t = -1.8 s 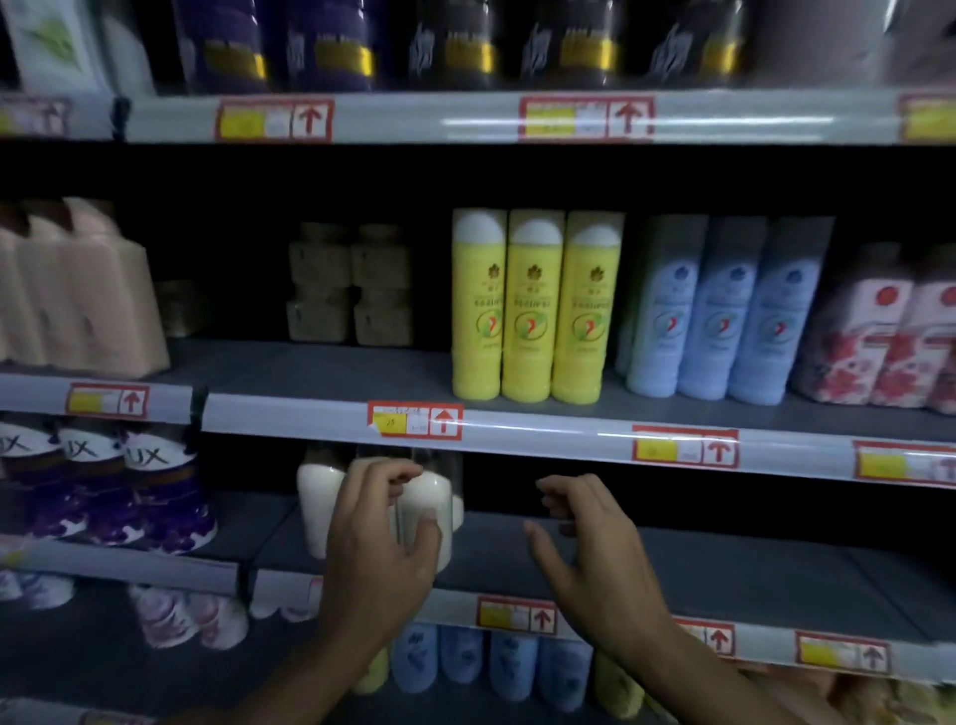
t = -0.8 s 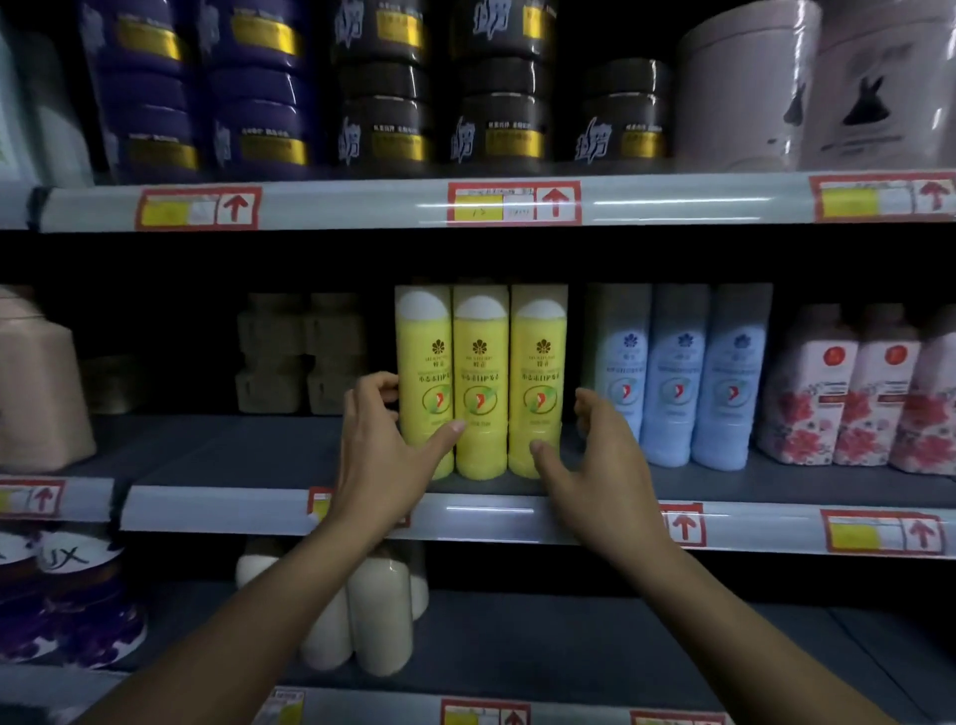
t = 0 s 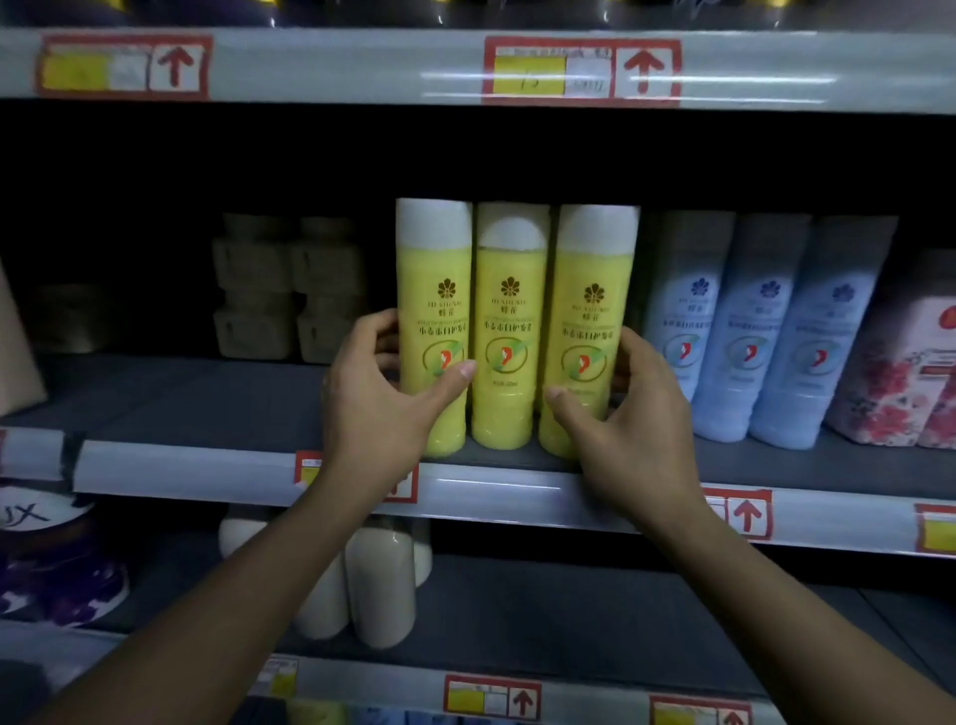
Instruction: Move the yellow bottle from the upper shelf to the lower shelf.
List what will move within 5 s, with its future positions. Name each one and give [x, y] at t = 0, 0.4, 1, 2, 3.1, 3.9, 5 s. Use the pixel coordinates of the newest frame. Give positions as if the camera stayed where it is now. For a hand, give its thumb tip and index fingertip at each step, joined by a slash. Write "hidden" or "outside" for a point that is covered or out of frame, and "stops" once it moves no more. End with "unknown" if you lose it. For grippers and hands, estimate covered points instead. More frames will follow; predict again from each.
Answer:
yellow bottle with white cap: [435, 326] [406, 325] [467, 620] [485, 550] [482, 524] [482, 524] [483, 564]
yellow bottle with white cap: [587, 329] [644, 319] [597, 632] [539, 560] [529, 528] [529, 527] [526, 558]
left hand: [468, 361]/[406, 312] [449, 396]/[376, 313] [505, 697]/[449, 592] [509, 574]/[468, 543] [494, 544]/[463, 552] [494, 549]/[464, 545] [453, 621]/[445, 581]
right hand: [551, 387]/[583, 338] [577, 416]/[635, 339] [559, 721]/[592, 608] [523, 601]/[548, 561] [514, 554]/[539, 557] [515, 558]/[538, 557] [543, 609]/[555, 560]

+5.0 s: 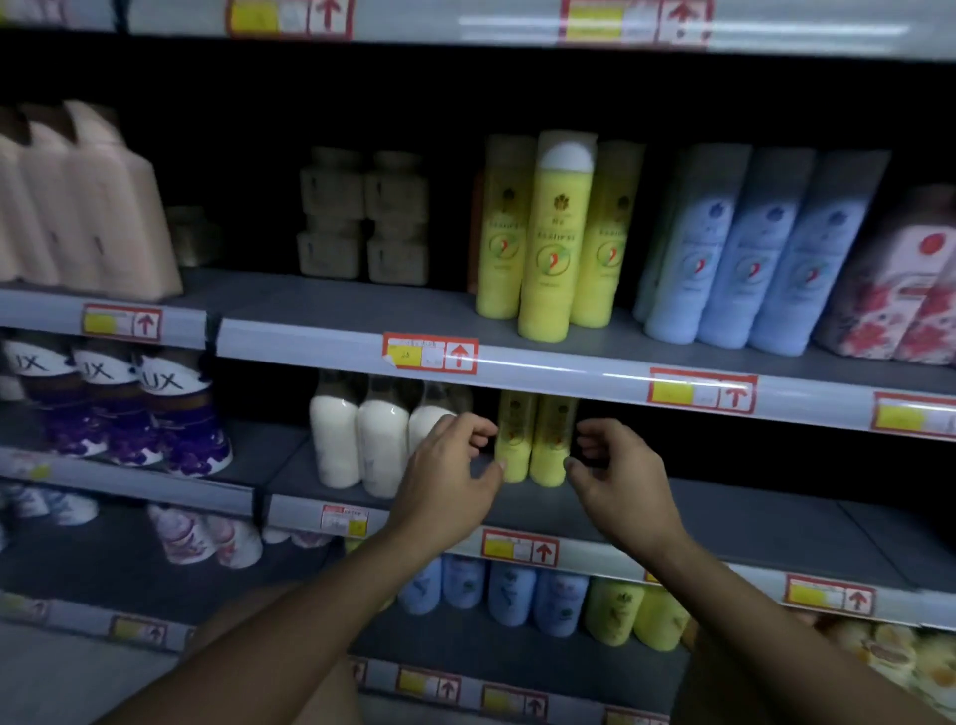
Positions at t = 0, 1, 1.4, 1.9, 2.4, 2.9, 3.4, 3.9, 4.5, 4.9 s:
yellow bottle with white cap: [556, 236] [556, 236] [562, 256] [572, 242] [612, 277] [605, 447] [611, 509] [617, 457] [600, 443] [598, 441]
yellow bottle with white cap: [503, 227] [503, 227] [504, 240] [495, 214] [482, 260] [508, 435] [512, 495] [513, 450] [511, 443] [511, 439]
left hand: [501, 460]/[496, 432] [492, 280]/[464, 232] [523, 271]/[485, 238] [516, 250]/[479, 202] [513, 315]/[463, 251] [545, 498]/[509, 437] [558, 532]/[514, 484] [555, 471]/[506, 442] [536, 473]/[497, 448] [536, 469]/[497, 441]
right hand: [568, 461]/[580, 429] [531, 286]/[579, 251] [523, 279]/[575, 248] [529, 259]/[581, 227] [574, 322]/[626, 276] [585, 507]/[631, 454] [592, 546]/[623, 519] [594, 467]/[629, 461] [579, 454]/[595, 450] [579, 452]/[594, 448]

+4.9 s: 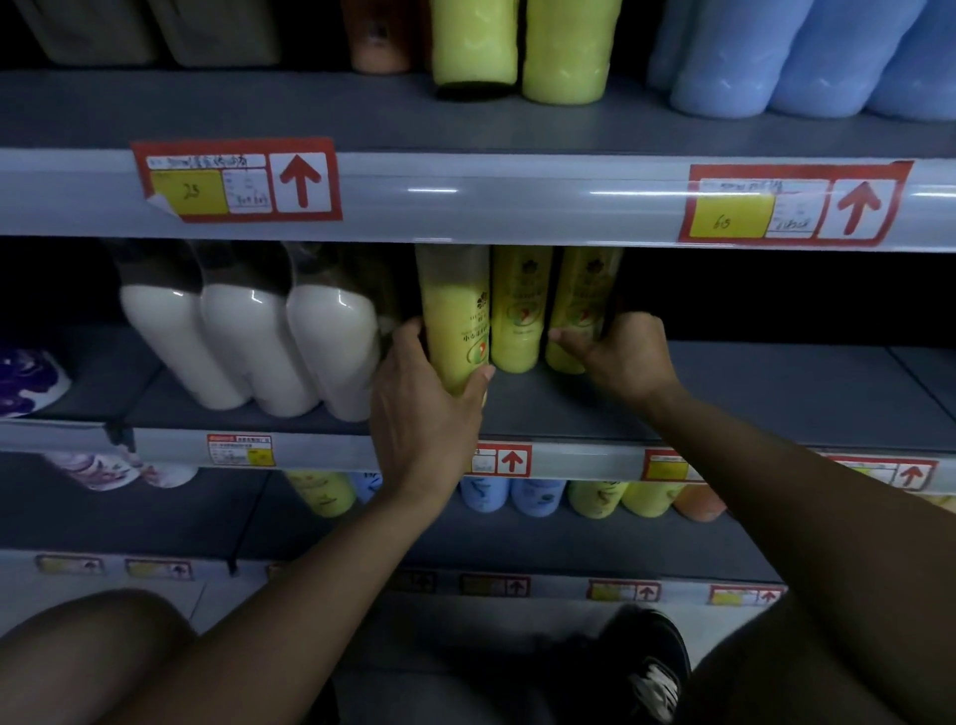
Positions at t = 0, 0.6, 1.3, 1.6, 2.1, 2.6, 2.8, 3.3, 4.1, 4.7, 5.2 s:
yellow bottle with white cap: [583, 306] [576, 308] [576, 314] [576, 326] [576, 326] [576, 326] [576, 326] [576, 326] [576, 326] [576, 326] hidden
yellow bottle with white cap: [475, 43] [475, 43] [475, 43] [475, 43] [475, 43] [475, 43] [475, 43] outside outside hidden [667, 187]
yellow bottle with white cap: [569, 48] [569, 48] [569, 48] [569, 48] [569, 48] [569, 48] [569, 48] outside outside outside [813, 189]
left hand: [493, 363]/[432, 329] [495, 361]/[431, 320] [440, 404]/[410, 342] [397, 414]/[380, 364] [356, 210]/[310, 79] outside outside outside outside unknown
right hand: [556, 328]/[577, 318] [552, 332]/[573, 316] [544, 357]/[578, 345] [570, 370]/[608, 327] [635, 277]/[627, 249] [609, 51]/outside [566, 1]/outside outside outside unknown

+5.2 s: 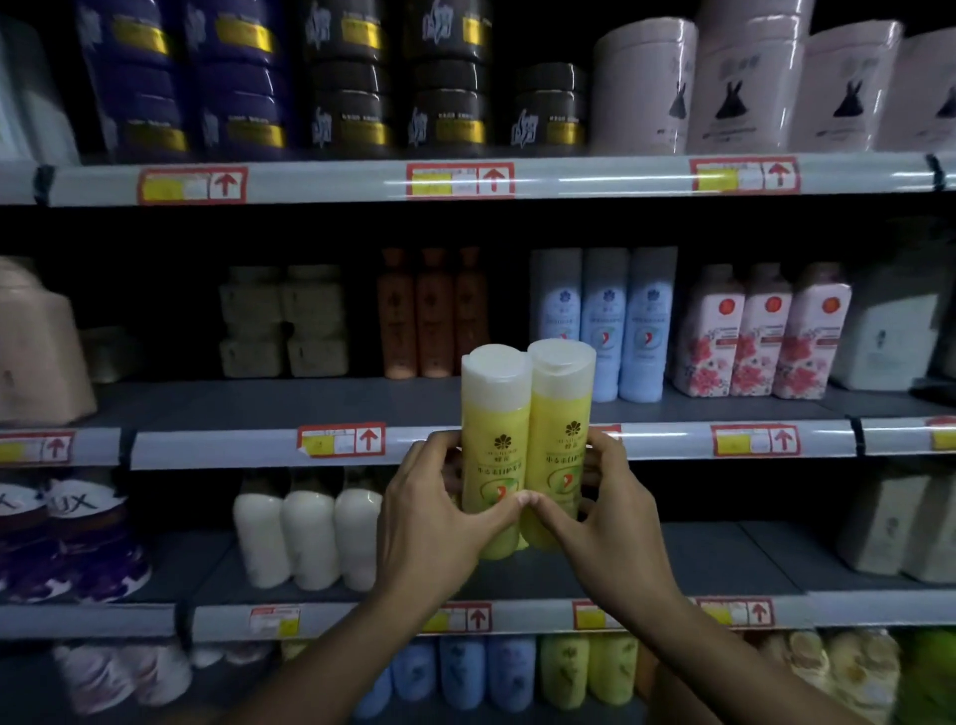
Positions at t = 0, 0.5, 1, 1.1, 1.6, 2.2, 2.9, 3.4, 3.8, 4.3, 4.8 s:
yellow bottle with white cap: [494, 448] [499, 551] [490, 529] [491, 526] [487, 514] [487, 516] [479, 511] [479, 513] [488, 509] stops
yellow bottle with white cap: [557, 442] [553, 543] [535, 526] [535, 522] [529, 515] [528, 516] [517, 513] [517, 513] [516, 512] [516, 508] [525, 499]
left hand: [527, 496]/[479, 443] [532, 592]/[487, 545] [519, 558]/[475, 531] [519, 551]/[474, 525] [509, 537]/[472, 516] [508, 547]/[469, 521] [493, 548]/[473, 545] [491, 557]/[483, 546] [492, 579]/[494, 546] [499, 587]/[495, 545] [503, 575]/[502, 549]
right hand: [525, 497]/[567, 438] [527, 596]/[563, 538] [517, 566]/[546, 522] [518, 558]/[545, 515] [509, 548]/[537, 517] [515, 554]/[538, 514] [507, 550]/[534, 512] [502, 552]/[535, 509] [517, 562]/[543, 525] [510, 551]/[531, 531] [523, 550]/[544, 521]

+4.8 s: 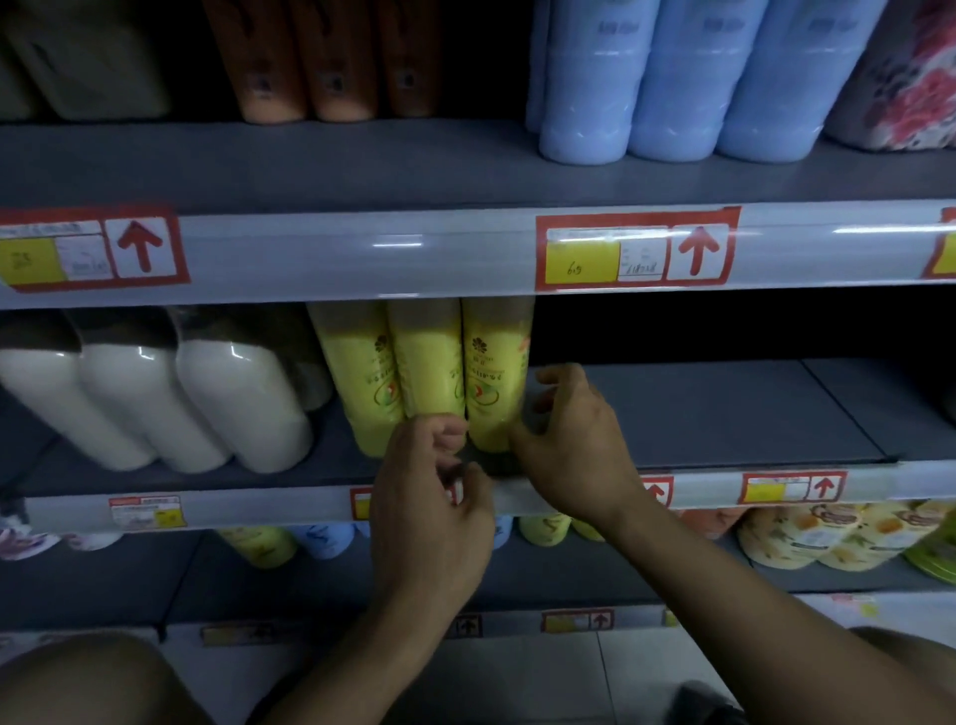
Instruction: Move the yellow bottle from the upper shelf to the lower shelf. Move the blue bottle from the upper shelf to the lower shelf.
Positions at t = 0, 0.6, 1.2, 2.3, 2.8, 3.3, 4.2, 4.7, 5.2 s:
light blue bottle with white cap: [597, 75] [597, 75] [597, 75] [597, 75] [597, 75] outside [838, 38] [703, 413] [650, 478]
light blue bottle with white cap: [799, 75] [799, 75] [799, 75] [799, 75] [799, 75] outside outside [861, 464] [752, 486]
left hand: [471, 463]/[469, 430] [541, 454]/[550, 426] [617, 425]/[660, 399] [713, 193]/[763, 123] [651, 20]/outside outside outside [821, 539]/[744, 399] [734, 552]/[646, 457]
right hand: [505, 418]/[538, 374] [594, 421]/[591, 400] [706, 386]/[706, 380] [921, 183]/[924, 142] [825, 31]/outside [797, 26]/outside outside [838, 573]/[929, 472] [721, 556]/[759, 488]

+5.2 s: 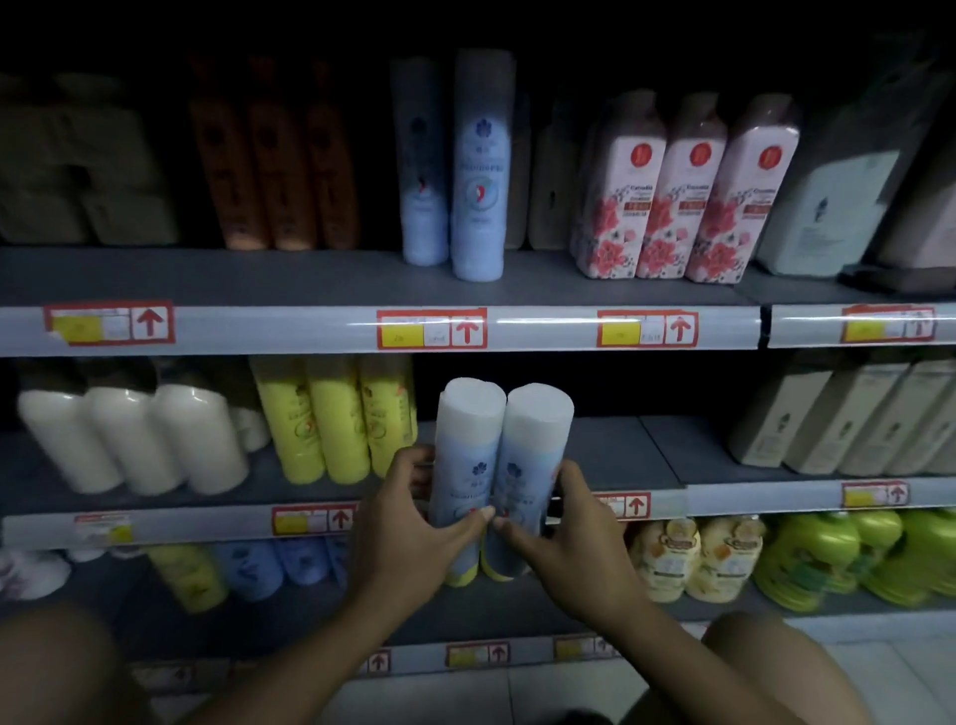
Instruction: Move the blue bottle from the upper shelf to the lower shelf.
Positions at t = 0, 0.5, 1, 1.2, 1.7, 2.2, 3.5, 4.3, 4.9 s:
light blue bottle with white cap: [465, 475] [472, 409] [469, 394] [468, 392] [467, 388] [468, 389] [459, 404] stops
light blue bottle with white cap: [526, 478] [521, 413] [511, 397] [511, 397] [506, 392] [507, 393] [498, 406] stops
left hand: [491, 508]/[447, 454] [497, 427]/[457, 395] [494, 403]/[453, 411] [481, 409]/[453, 409] [476, 401]/[449, 407] [479, 402]/[451, 407] [463, 415]/[436, 377] [428, 347]/[402, 306] [399, 238]/[375, 195]
right hand: [498, 521]/[529, 479] [494, 437]/[529, 411] [492, 412]/[522, 404] [499, 426]/[523, 409] [496, 415]/[518, 419] [494, 417]/[520, 409] [499, 482]/[498, 455] [488, 376]/[492, 349] [474, 233]/[504, 192]

